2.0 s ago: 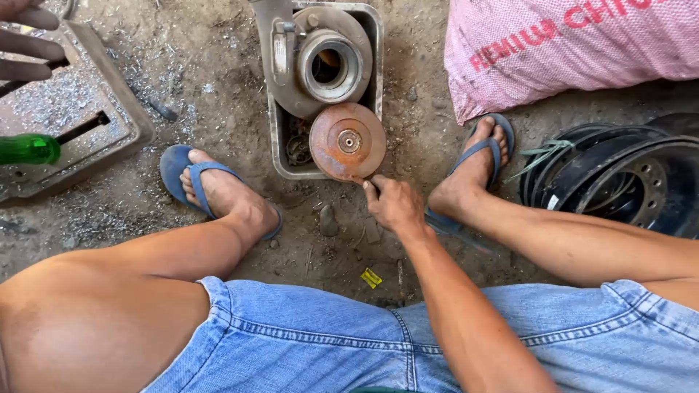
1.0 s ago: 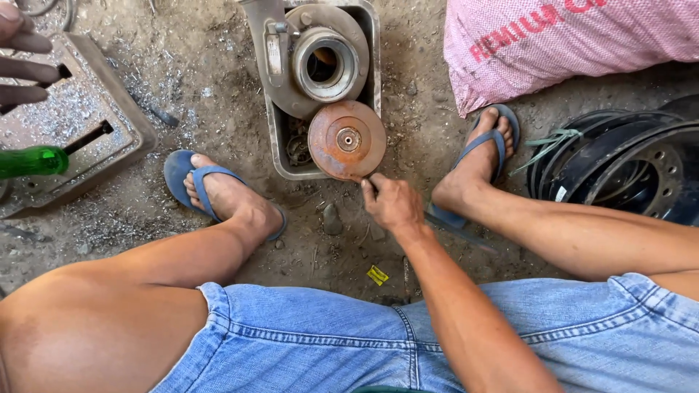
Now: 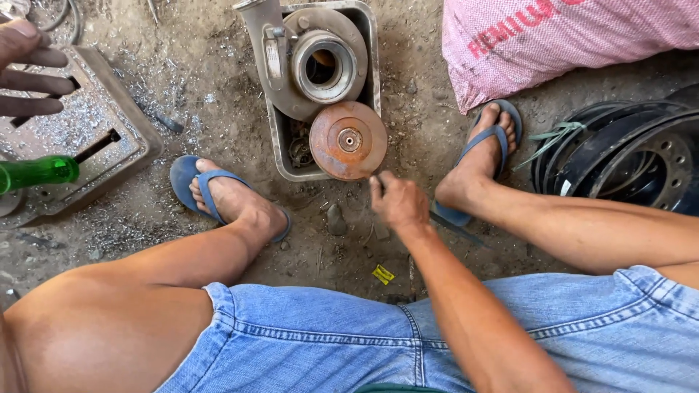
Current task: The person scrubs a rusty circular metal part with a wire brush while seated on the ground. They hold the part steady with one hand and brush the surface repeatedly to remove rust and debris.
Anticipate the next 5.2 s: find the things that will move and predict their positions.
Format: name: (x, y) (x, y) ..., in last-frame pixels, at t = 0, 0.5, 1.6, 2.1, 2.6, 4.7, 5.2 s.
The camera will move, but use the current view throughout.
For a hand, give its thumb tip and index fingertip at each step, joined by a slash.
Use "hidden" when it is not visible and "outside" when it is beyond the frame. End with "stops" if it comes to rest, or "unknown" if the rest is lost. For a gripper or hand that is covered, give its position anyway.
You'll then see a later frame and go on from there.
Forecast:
long thin metal scrubbing tool: (428, 213) (425, 221) (432, 219) (434, 222) (433, 220) (439, 203) (448, 174)
left hand: (36, 32)/(51, 40) (30, 28)/(46, 34) (24, 22)/(41, 29) (27, 29)/(47, 33) (24, 29)/(44, 27) (23, 37)/(47, 35) (232, 69)/(238, 79)
right hand: (376, 176)/(384, 190) (375, 181)/(383, 192) (381, 181)/(388, 187) (383, 179)/(390, 187) (380, 183)/(387, 190) (398, 164)/(401, 174) (418, 114)/(415, 107)

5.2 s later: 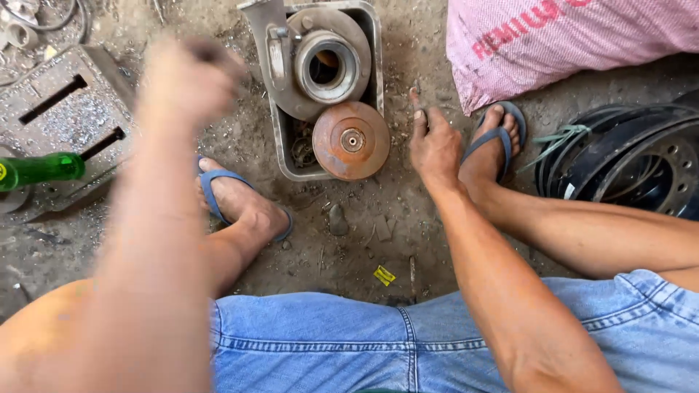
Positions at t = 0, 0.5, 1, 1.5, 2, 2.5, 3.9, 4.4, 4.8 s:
long thin metal scrubbing tool: (450, 175) (441, 184) (413, 183) (389, 194) (380, 197) (385, 194) (398, 191) (377, 193) (393, 194)
left hand: (235, 70)/(241, 79) (322, 148)/(313, 132) stops
right hand: (420, 115)/(418, 108) (387, 149)/(379, 140) (364, 149)/(353, 140) (360, 158)/(350, 142) (356, 171)/(344, 143) (357, 167)/(345, 139) (365, 154)/(350, 134) (357, 162)/(345, 137) (361, 157)/(348, 136)

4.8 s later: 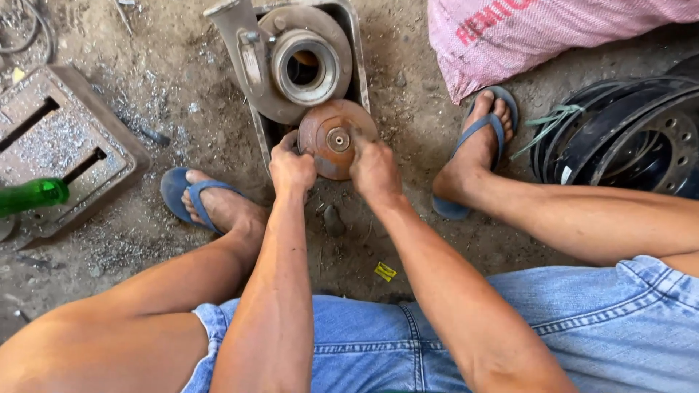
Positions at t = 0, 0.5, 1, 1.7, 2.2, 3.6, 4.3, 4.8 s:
long thin metal scrubbing tool: (387, 193) (382, 194) (379, 194) (386, 191) (398, 193) (420, 143) (417, 121) (428, 119)
right hand: (350, 158)/(335, 137) (342, 158)/(335, 140) (355, 157)/(341, 134) (346, 163)/(329, 141) (368, 151)/(356, 137) (366, 135)/(351, 121) (363, 126)/(346, 122) (371, 122)/(357, 121)

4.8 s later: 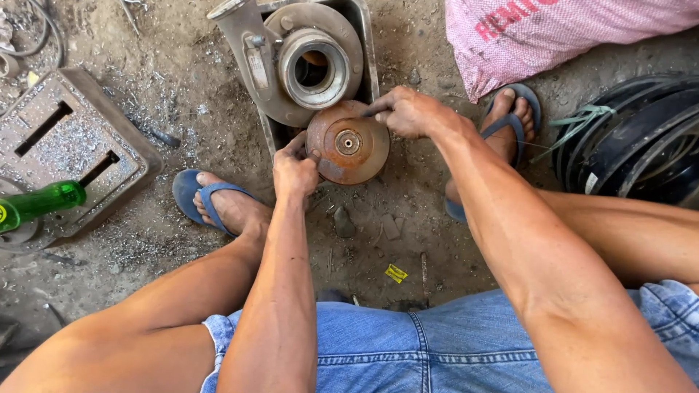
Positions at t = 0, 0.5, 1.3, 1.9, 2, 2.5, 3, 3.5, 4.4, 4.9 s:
long thin metal scrubbing tool: (442, 122) (417, 111) (438, 131) (436, 123) (439, 124) (425, 123) (441, 122) (431, 126) (396, 191) (391, 193)
left hand: (318, 154)/(307, 137) (317, 152)/(308, 133) (316, 143)/(311, 141) stops
right hand: (383, 125)/(368, 123) (361, 120)/(342, 122) (378, 131)/(366, 123) (374, 132)/(359, 128) (381, 129)/(366, 124) (366, 135)/(352, 131) (384, 128)/(368, 125) (373, 133)/(361, 129) (348, 157)/(338, 151) (354, 159)/(336, 142)

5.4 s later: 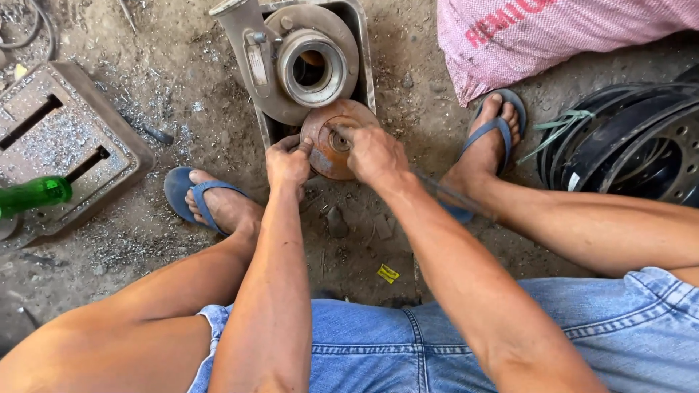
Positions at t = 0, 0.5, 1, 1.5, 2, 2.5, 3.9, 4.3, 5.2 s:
long thin metal scrubbing tool: (415, 177) (420, 169) (373, 197) (388, 191) (384, 194) (386, 195) (406, 182) (404, 181) (384, 197)
right hand: (348, 160)/(328, 146) (356, 156)/(340, 145) (344, 170)/(334, 159) (353, 158)/(338, 138) (348, 158)/(334, 141) (356, 164)/(341, 142) (350, 164)/(337, 144) (353, 162)/(337, 139) (356, 159)/(347, 144)

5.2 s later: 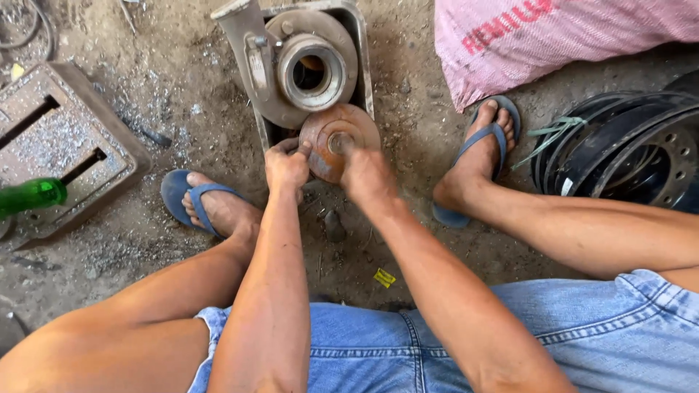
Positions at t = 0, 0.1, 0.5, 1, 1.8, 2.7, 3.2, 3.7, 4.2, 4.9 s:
long thin metal scrubbing tool: (382, 199) (382, 204) (391, 198) (393, 195) (386, 198) (399, 190) (388, 193) (382, 195) (410, 189) (418, 190)
right hand: (354, 161)/(345, 147) (349, 173)/(341, 162) (348, 175)/(340, 161) (353, 162)/(344, 147) (355, 163)/(341, 148) (350, 167)/(338, 142) (345, 176)/(327, 154) (346, 170)/(331, 144) (353, 167)/(352, 144) (357, 149)/(359, 154)

